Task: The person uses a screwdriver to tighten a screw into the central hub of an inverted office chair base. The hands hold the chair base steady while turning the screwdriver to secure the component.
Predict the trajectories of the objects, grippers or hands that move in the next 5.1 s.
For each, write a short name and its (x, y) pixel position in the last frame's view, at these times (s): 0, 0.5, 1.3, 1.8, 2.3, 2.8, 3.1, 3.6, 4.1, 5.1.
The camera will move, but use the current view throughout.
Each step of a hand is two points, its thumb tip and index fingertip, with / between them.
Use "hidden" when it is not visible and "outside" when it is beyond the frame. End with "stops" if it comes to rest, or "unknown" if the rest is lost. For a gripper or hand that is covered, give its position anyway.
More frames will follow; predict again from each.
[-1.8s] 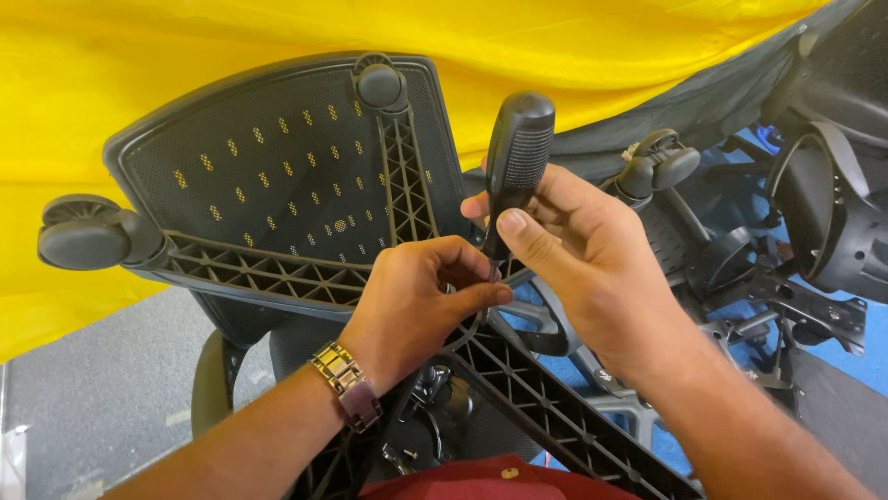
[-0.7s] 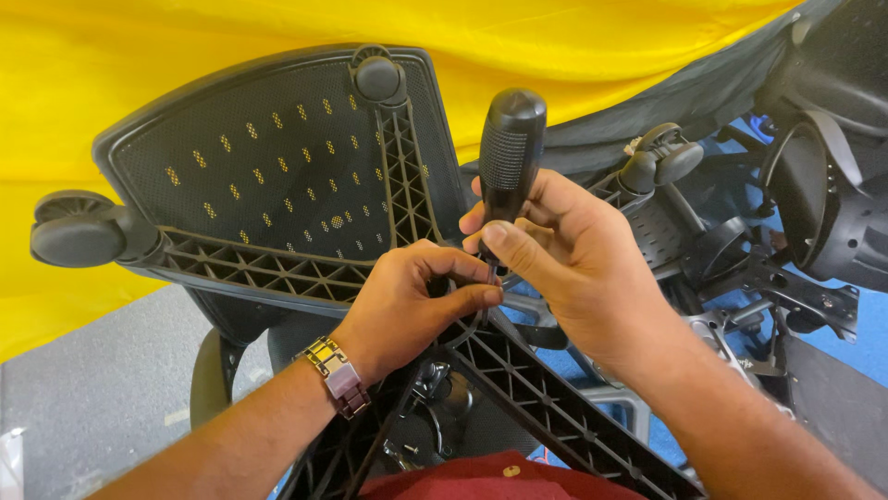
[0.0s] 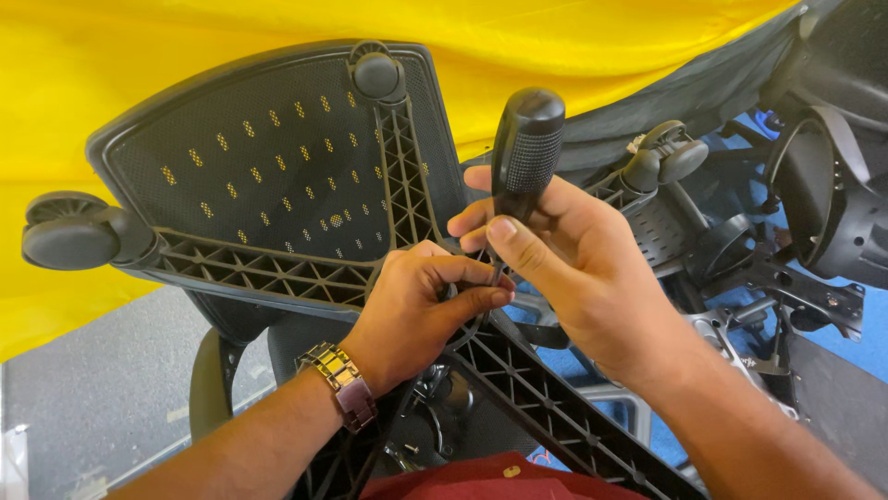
left hand: (504, 298)/(506, 286) (502, 300)/(500, 284) (513, 312)/(504, 292) (511, 312)/(491, 302) (504, 312)/(496, 302) (503, 313)/(495, 300) (508, 317)/(499, 303) (511, 320)/(502, 300) stops
right hand: (500, 230)/(479, 192) (508, 223)/(483, 195) (488, 245)/(486, 215) (504, 244)/(478, 229) (512, 244)/(481, 210) (507, 241)/(475, 209) (488, 254)/(488, 222) (485, 253)/(485, 215) (485, 253)/(487, 216) (488, 252)/(488, 222)

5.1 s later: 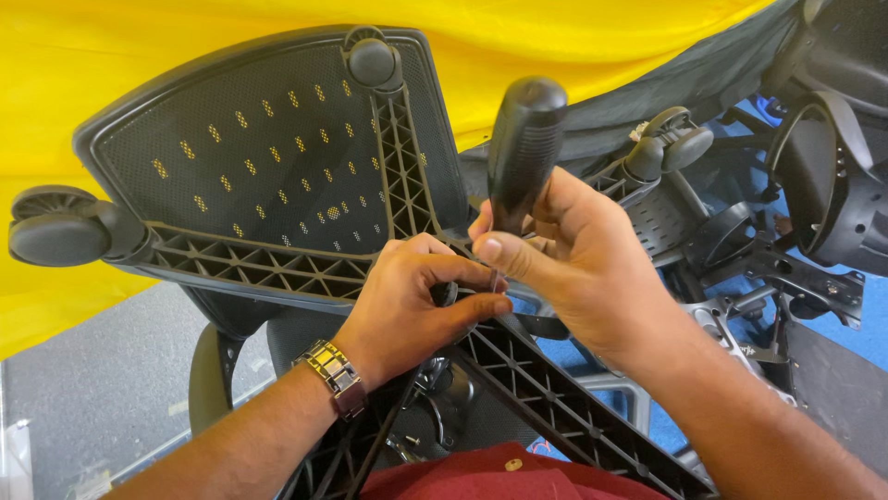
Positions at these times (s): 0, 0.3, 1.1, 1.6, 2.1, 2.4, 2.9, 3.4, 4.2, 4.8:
black-handled screwdriver: (520, 172) (520, 168) (523, 176) (538, 173) (521, 173) (525, 173) (521, 169) (517, 165) (520, 173) (515, 175)
right hand: (484, 241)/(484, 210) (500, 237)/(471, 213) (478, 250)/(486, 213) (484, 244)/(491, 219) (482, 248)/(490, 207) (489, 246)/(484, 216) (491, 240)/(485, 215) (501, 239)/(480, 224) (487, 245)/(486, 222) (503, 238)/(474, 204)

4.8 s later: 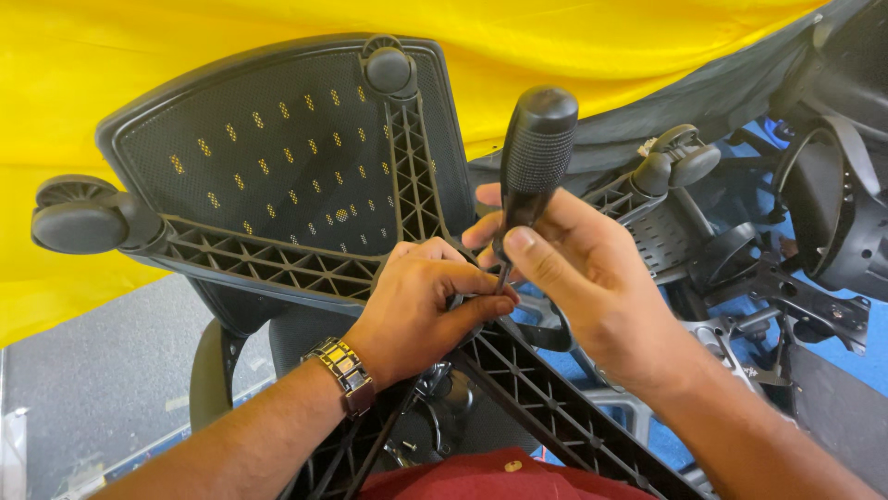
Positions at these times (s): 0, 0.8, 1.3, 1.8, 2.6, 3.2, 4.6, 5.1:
right hand: (516, 242)/(487, 207) (494, 253)/(505, 218) (495, 256)/(498, 216) (492, 255)/(492, 220) (513, 239)/(487, 229) (495, 257)/(501, 221) (494, 257)/(501, 220) (491, 259)/(496, 216)

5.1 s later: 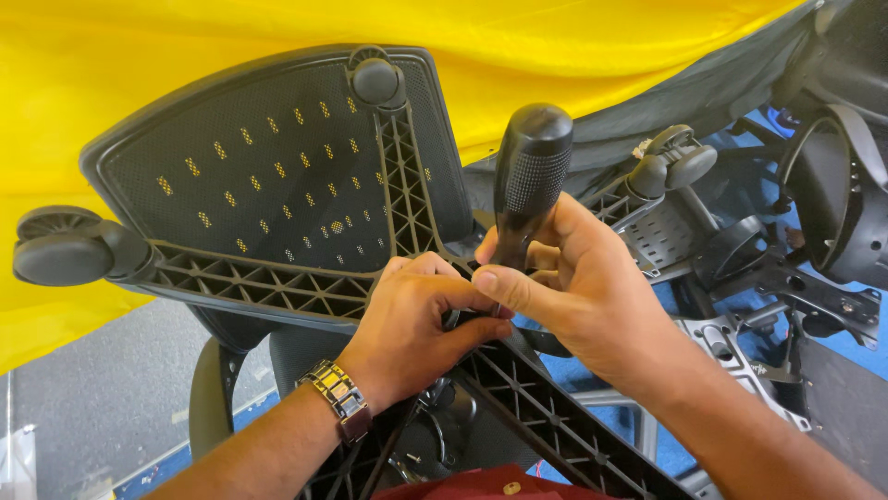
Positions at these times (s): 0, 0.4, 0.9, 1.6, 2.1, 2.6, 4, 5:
right hand: (485, 273)/(489, 229) (483, 273)/(490, 245) (505, 274)/(485, 231) (485, 277)/(486, 234) (488, 269)/(490, 234) (491, 271)/(497, 238) (494, 281)/(491, 240) (499, 275)/(478, 246)

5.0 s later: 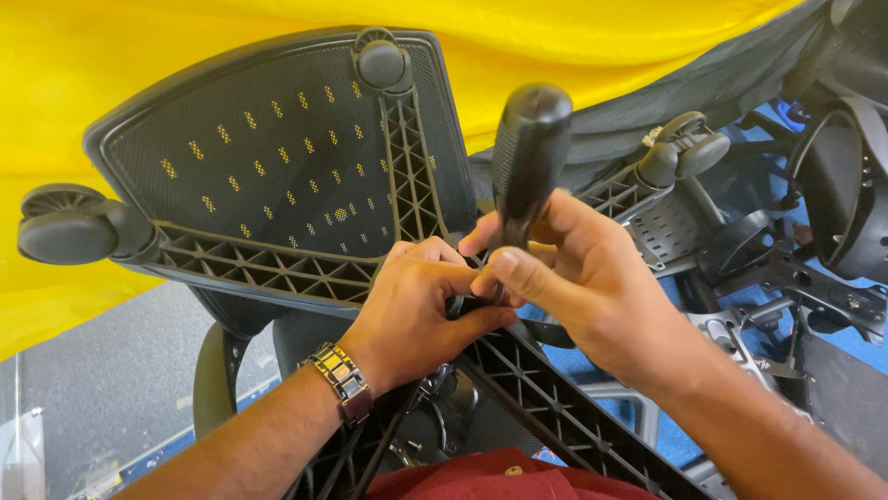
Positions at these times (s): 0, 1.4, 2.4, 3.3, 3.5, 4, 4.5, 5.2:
right hand: (506, 258)/(485, 230) (513, 242)/(499, 217) (491, 260)/(494, 224) (497, 259)/(489, 227) (529, 245)/(484, 203) (497, 251)/(480, 216) (495, 255)/(489, 219) (513, 253)/(480, 222)

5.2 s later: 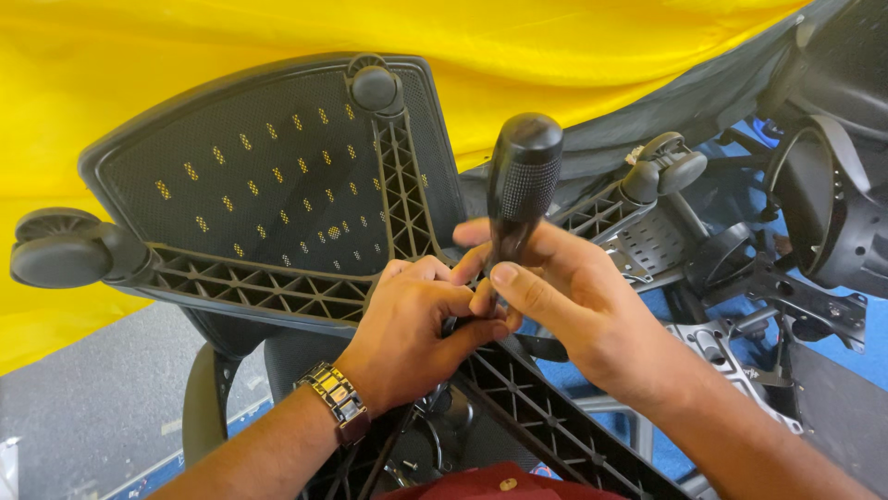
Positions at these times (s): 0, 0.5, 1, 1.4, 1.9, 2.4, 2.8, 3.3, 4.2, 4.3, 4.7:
right hand: (503, 273)/(470, 243) (506, 281)/(473, 250) (514, 258)/(474, 241) (515, 275)/(483, 245) (517, 268)/(480, 248) (519, 271)/(479, 252) (512, 281)/(480, 237) (512, 280)/(475, 253) (512, 285)/(478, 262) stops

